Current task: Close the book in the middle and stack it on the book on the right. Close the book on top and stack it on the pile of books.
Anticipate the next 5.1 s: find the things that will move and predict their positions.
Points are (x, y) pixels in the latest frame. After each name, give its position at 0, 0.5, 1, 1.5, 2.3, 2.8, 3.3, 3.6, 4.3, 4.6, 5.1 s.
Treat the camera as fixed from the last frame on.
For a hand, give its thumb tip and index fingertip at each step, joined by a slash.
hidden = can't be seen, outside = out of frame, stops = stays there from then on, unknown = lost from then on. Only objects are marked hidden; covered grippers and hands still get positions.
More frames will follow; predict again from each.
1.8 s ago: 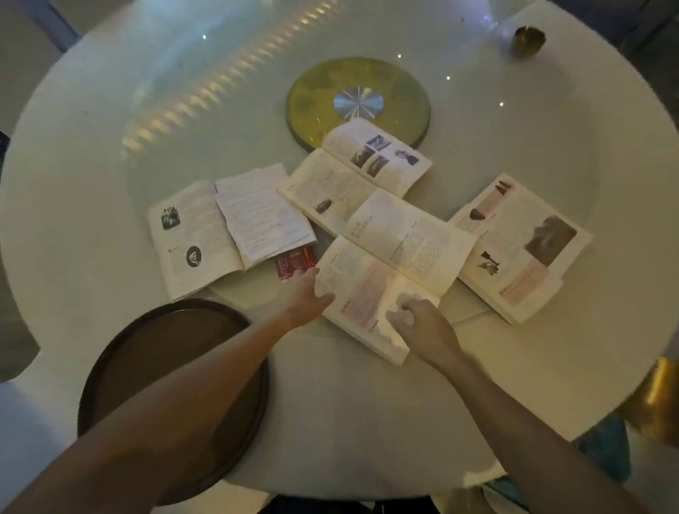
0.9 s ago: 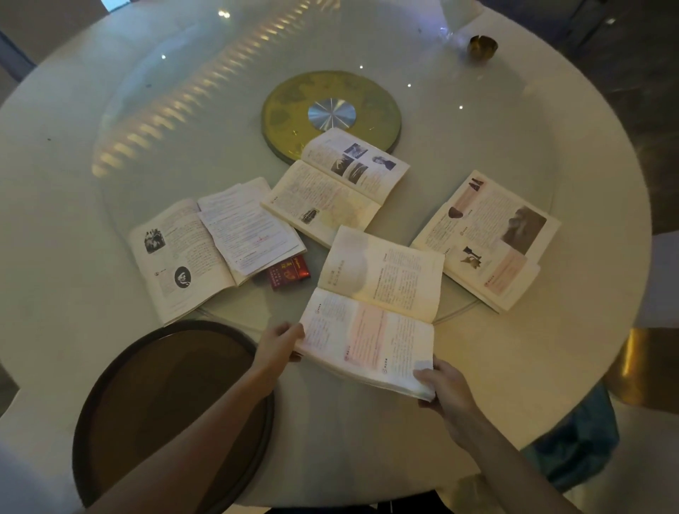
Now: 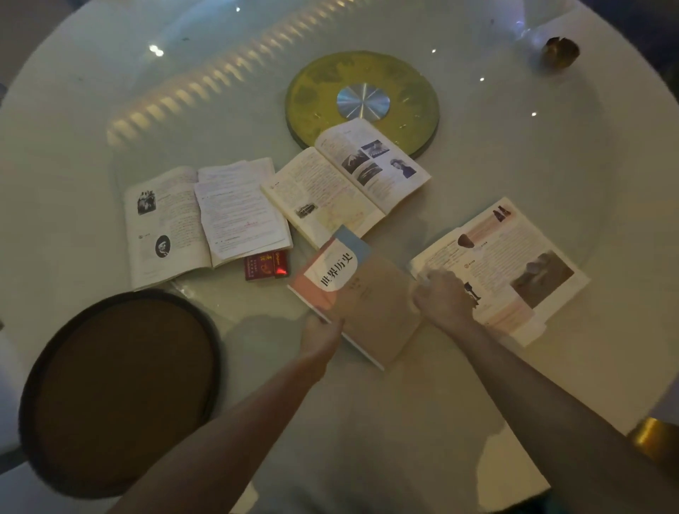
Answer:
tan World History textbook: (359, 297) (344, 319) (320, 314) (320, 314) (320, 314) (320, 314) (320, 314) hidden hidden hidden hidden
Chinese History textbook with horse chariot cover: (501, 269) (501, 269) (497, 281) (490, 291) (490, 290) (479, 313) (376, 307) (351, 320) (356, 336) stops
Chinese History textbook with golden relief cover: (346, 182) (346, 182) (346, 182) (346, 182) (346, 182) (346, 182) (346, 182) (346, 182) (346, 184) (348, 182) (324, 198)
left hand: (341, 321)/(341, 320) (321, 317)/(315, 320) (444, 277)/(420, 255) (439, 269)/(427, 268) (483, 300)/(476, 307) (467, 311)/(456, 309) (335, 316)/(337, 307) (313, 334)/(314, 328) (317, 225)/(314, 230) (310, 224)/(310, 232) (311, 212)/(314, 222)
right hand: (423, 289)/(428, 285) (394, 323)/(397, 318) (524, 326)/(541, 339) (525, 353)/(524, 347) (558, 313)/(572, 305) (527, 351)/(523, 343) (420, 315)/(416, 317) (395, 322)/(395, 331) (394, 193)/(392, 195) (382, 195)/(378, 187) (362, 233)/(357, 219)

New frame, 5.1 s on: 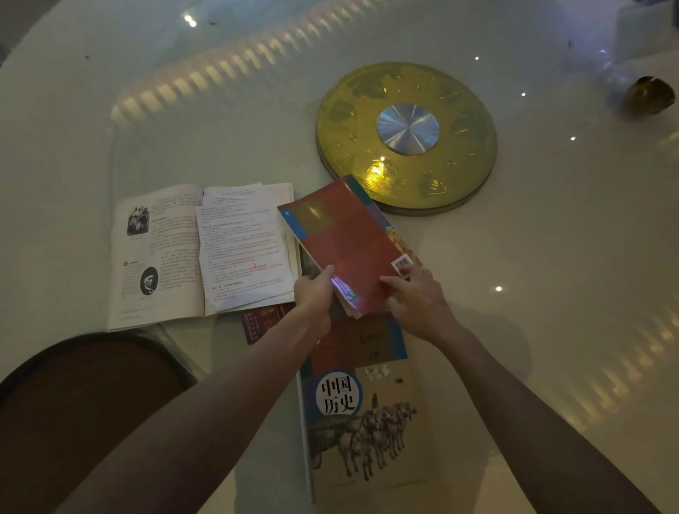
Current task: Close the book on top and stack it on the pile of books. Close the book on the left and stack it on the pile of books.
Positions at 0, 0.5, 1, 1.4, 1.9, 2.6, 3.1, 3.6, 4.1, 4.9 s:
Chinese History textbook with golden relief cover: (348, 244) (379, 212) (378, 319) (358, 399) (359, 395) (344, 390) (343, 400) stops
World History textbook with warship cover: (202, 254) (202, 254) (202, 254) (202, 254) (202, 254) (202, 254) (197, 244) (213, 244) (216, 239) (242, 243)
left hand: (332, 266)/(333, 273) (377, 210)/(384, 213) (335, 347)/(331, 337) (317, 431)/(315, 404) (313, 432)/(311, 416) (303, 402)/(299, 391) (158, 284)/(143, 275) (136, 278)/(110, 279) (121, 243)/(118, 239) (166, 268)/(157, 266)
right hand: (390, 299)/(384, 276) (419, 262)/(417, 237) (422, 370)/(419, 351) (412, 451)/(414, 442) (418, 438)/(416, 426) (396, 437)/(393, 457) (284, 291)/(308, 278) (269, 261)/(281, 257) (259, 268)/(262, 247) (239, 267)/(243, 248)

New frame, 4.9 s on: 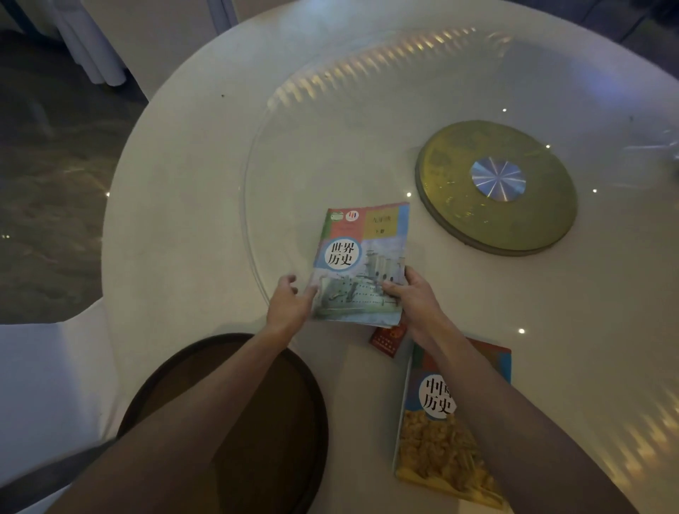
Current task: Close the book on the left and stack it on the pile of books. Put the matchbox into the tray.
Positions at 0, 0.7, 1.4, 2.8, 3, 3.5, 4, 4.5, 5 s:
World History textbook with warship cover: (360, 265) (466, 359) (455, 412) (463, 362) stops
small red matchbox: (388, 336) (388, 336) (388, 336) (388, 336) (388, 336) (388, 336) (388, 336) (388, 336) (360, 344)
left hand: (315, 282)/(295, 279) (431, 370)/(424, 362) (414, 434)/(417, 425) (437, 381)/(429, 373) (437, 379)/(433, 371) (436, 441)/(422, 369) (431, 422)/(427, 372) (381, 341)/(369, 320) (344, 352)/(342, 340)
right hand: (381, 287)/(380, 271) (512, 389)/(504, 385) (510, 443)/(506, 441) (509, 399)/(509, 414) (507, 400)/(508, 415) (468, 459)/(513, 404) (485, 447)/(504, 436) (445, 365)/(433, 359) (355, 368)/(348, 365)

